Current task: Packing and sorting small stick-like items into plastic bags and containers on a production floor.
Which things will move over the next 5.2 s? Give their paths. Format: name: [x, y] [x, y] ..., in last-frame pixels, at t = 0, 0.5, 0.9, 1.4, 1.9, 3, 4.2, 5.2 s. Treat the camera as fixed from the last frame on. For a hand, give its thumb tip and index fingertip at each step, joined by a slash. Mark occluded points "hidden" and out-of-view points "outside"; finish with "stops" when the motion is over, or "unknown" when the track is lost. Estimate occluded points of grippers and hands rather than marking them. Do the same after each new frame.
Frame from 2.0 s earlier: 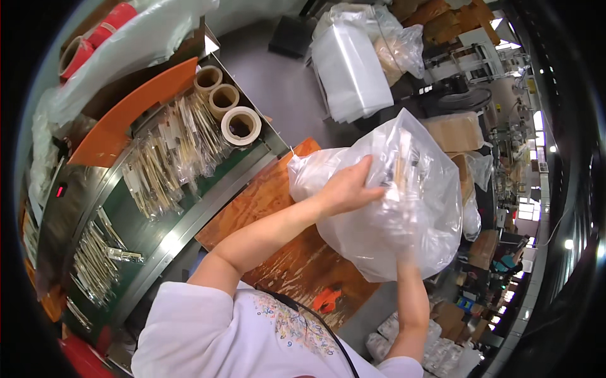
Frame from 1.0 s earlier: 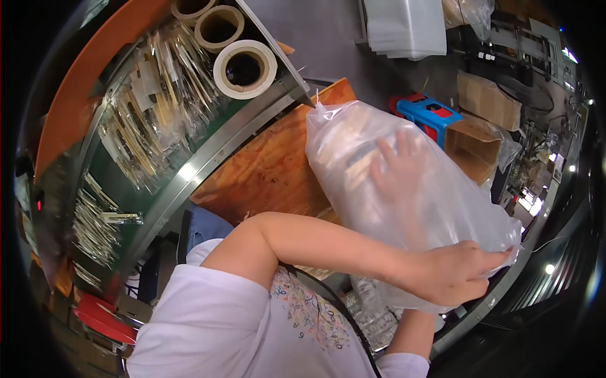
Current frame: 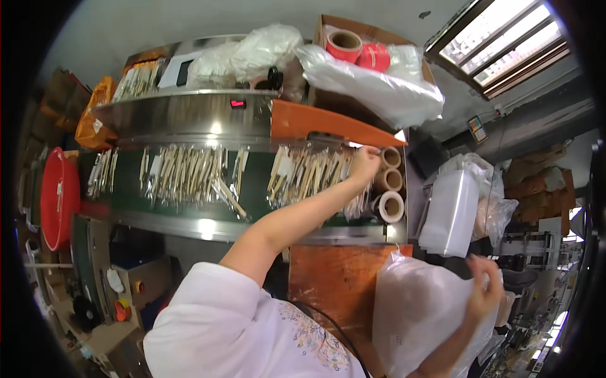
clear plastic packing bag: hidden [353, 64] [282, 8] [234, 186] [198, 320] [167, 348] [156, 343] [156, 343]
bunch of wrapped chopstick packets: [189, 175] [189, 175] [189, 175] [189, 175] [189, 175] [189, 175] [203, 176] [214, 182]
left hand: [377, 156]/[373, 148] [338, 118]/[341, 116] [352, 79]/[361, 78] [200, 193]/[205, 202] [203, 355]/[207, 357] [201, 356]/[206, 355] [228, 205]/[229, 200] [186, 174]/[175, 175]
right hand: [477, 266]/[475, 261] [390, 76]/[388, 81] [367, 58]/[371, 71] [317, 132]/[307, 133] [207, 285]/[210, 278] [173, 318]/[177, 315] [278, 181]/[293, 180] [236, 170]/[250, 168]

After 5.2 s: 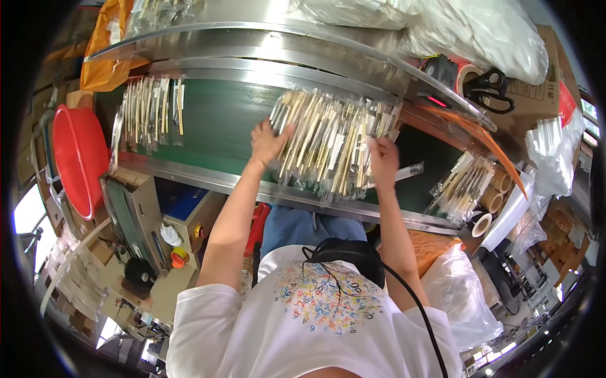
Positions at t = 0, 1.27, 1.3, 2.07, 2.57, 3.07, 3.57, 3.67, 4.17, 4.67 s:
bunch of wrapped chopstick packets: [329, 142] [358, 142] [359, 144] [217, 279] [228, 285] [244, 266] hidden hidden hidden hidden
bunch of wrapped chopstick packets: [464, 186] [464, 186] [464, 186] [464, 186] [464, 186] [464, 186] [443, 168] [444, 171] [441, 175] [430, 167]
left hand: [295, 130]/[266, 118] [361, 127]/[346, 105] [361, 132]/[343, 107] [238, 311]/[210, 300] [222, 296]/[226, 297] [239, 270]/[243, 269] [343, 167]/[338, 165] [385, 154]/[374, 152] [418, 152]/[412, 142] [442, 171]/[411, 140]
right hand: [370, 145]/[383, 142] [388, 119]/[373, 115] [386, 121]/[372, 116] [229, 256]/[225, 247] [211, 283]/[214, 273] [236, 285]/[232, 277] [461, 156]/[463, 152] [445, 137]/[450, 132] [468, 183]/[466, 191] [442, 170]/[442, 167]

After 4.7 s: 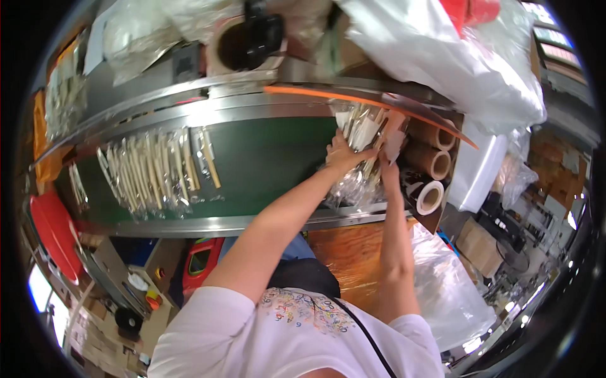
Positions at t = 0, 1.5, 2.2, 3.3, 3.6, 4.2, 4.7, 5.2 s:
clear plastic packing bag: hidden [204, 319] [204, 319] [201, 318] [203, 327] [216, 344] [309, 356] [355, 316]
bunch of wrapped chopstick packets: [365, 153] [147, 297] [198, 316] [204, 321] [203, 317] hidden hidden hidden
left hand: [375, 155]/[335, 130] [175, 318]/[151, 320] [205, 312]/[202, 301] [223, 310]/[225, 303] [226, 336]/[233, 335] [214, 347]/[219, 347] [289, 349]/[296, 350] [360, 315]/[354, 308]
right hand: [381, 153]/[384, 149] [125, 267]/[126, 256] [215, 323]/[212, 313] [192, 314]/[209, 326] [195, 312]/[208, 320] [208, 345]/[210, 346] [299, 365]/[306, 366] [322, 311]/[326, 315]

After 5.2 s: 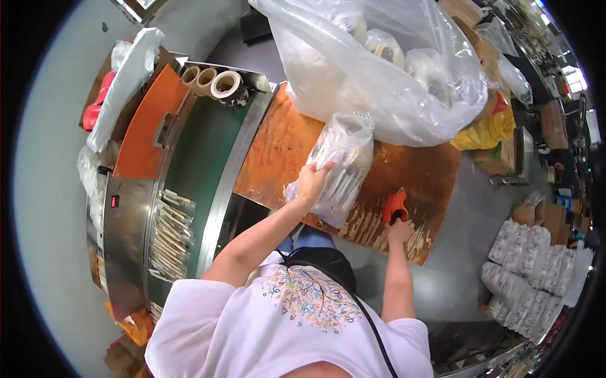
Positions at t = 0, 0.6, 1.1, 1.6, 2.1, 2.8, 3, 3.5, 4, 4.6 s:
clear plastic packing bag: [336, 170] [352, 172] [355, 186] [361, 175] [371, 182] [355, 184] [340, 182] [319, 187] [301, 223] [320, 228]
orange tape dispenser: [395, 208] [401, 219] [308, 152] [442, 201] [407, 217] [411, 236] stops
left hand: [331, 162]/[329, 168] [354, 174]/[361, 174] [374, 178]/[382, 178] [368, 178]/[371, 172] [374, 191]/[379, 192] [329, 168]/[341, 173] [308, 173]/[322, 182] [304, 173]/[304, 174] [274, 243]/[275, 216] [280, 243]/[289, 216]
right hand: [387, 221]/[400, 220] [401, 210]/[399, 211] [292, 136]/[306, 142] [452, 202]/[454, 206] [406, 215]/[415, 218] [363, 187]/[375, 181] [344, 202]/[369, 189] [349, 184]/[351, 182] [312, 170]/[297, 166] [308, 185]/[299, 155]

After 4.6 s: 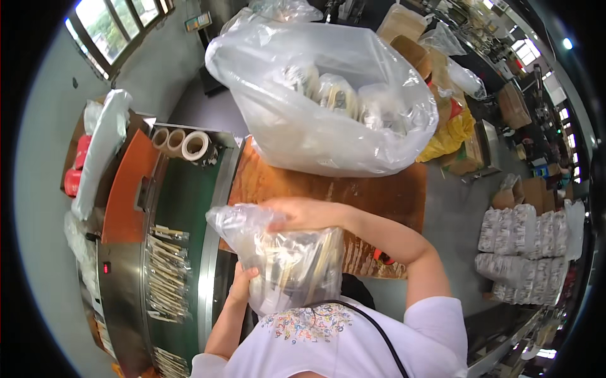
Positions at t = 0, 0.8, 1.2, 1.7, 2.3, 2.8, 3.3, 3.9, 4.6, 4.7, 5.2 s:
large translucent plastic sack: [322, 104] [359, 122] [349, 111] [361, 115] [263, 123] [121, 301] stops
clear plastic packing bag: [289, 260] [375, 99] [380, 93] [356, 108] hidden hidden hidden hidden hidden hidden hidden
clear plastic packing bag: hidden hidden hidden hidden hidden hidden [68, 211] [129, 303] outside [329, 353] [324, 369]
left hand: [260, 276]/[265, 254] [362, 85]/[333, 88] [411, 114]/[411, 98] [405, 128]/[405, 116] [241, 23]/[216, 10] [136, 252]/[136, 249] [82, 221]/[88, 205] [151, 347]/[155, 343] outside [366, 361]/[365, 354] [360, 369]/[354, 364]
right hand: [270, 229]/[263, 205] [435, 151]/[426, 145] [433, 87]/[415, 89] [428, 103]/[426, 92] [359, 102]/[356, 102] [92, 163]/[90, 157] [67, 205]/[76, 206] [112, 296]/[126, 302] [281, 372]/[281, 369] [294, 354]/[293, 351] [298, 374]/[294, 373]

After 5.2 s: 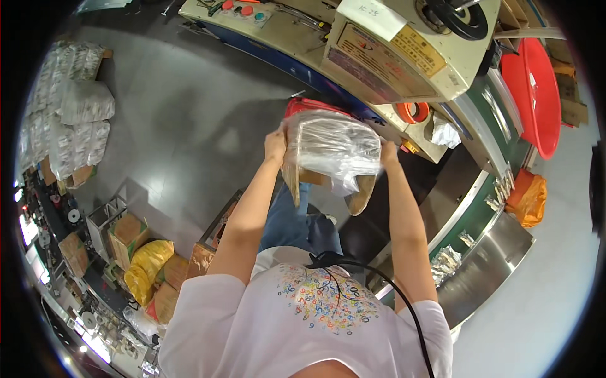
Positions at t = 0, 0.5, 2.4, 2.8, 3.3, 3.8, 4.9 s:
clear plastic packing bag: [333, 146] [328, 164] hidden hidden hidden hidden [324, 190]
bunch of wrapped chopstick packets: [445, 265] [445, 265] [432, 280] [439, 280] [456, 282] [451, 283] [390, 174]
left hand: [283, 126]/[288, 134] [289, 179]/[291, 177] [448, 256]/[460, 242] [446, 274]/[444, 258] [457, 274]/[458, 257] [455, 278]/[451, 263] [388, 211]/[367, 162]
right hand: [373, 143]/[376, 146] [364, 196]/[361, 199] [405, 294]/[398, 293] [419, 282]/[414, 275] [429, 292]/[422, 292] [436, 293]/[433, 279] [409, 177]/[408, 144]

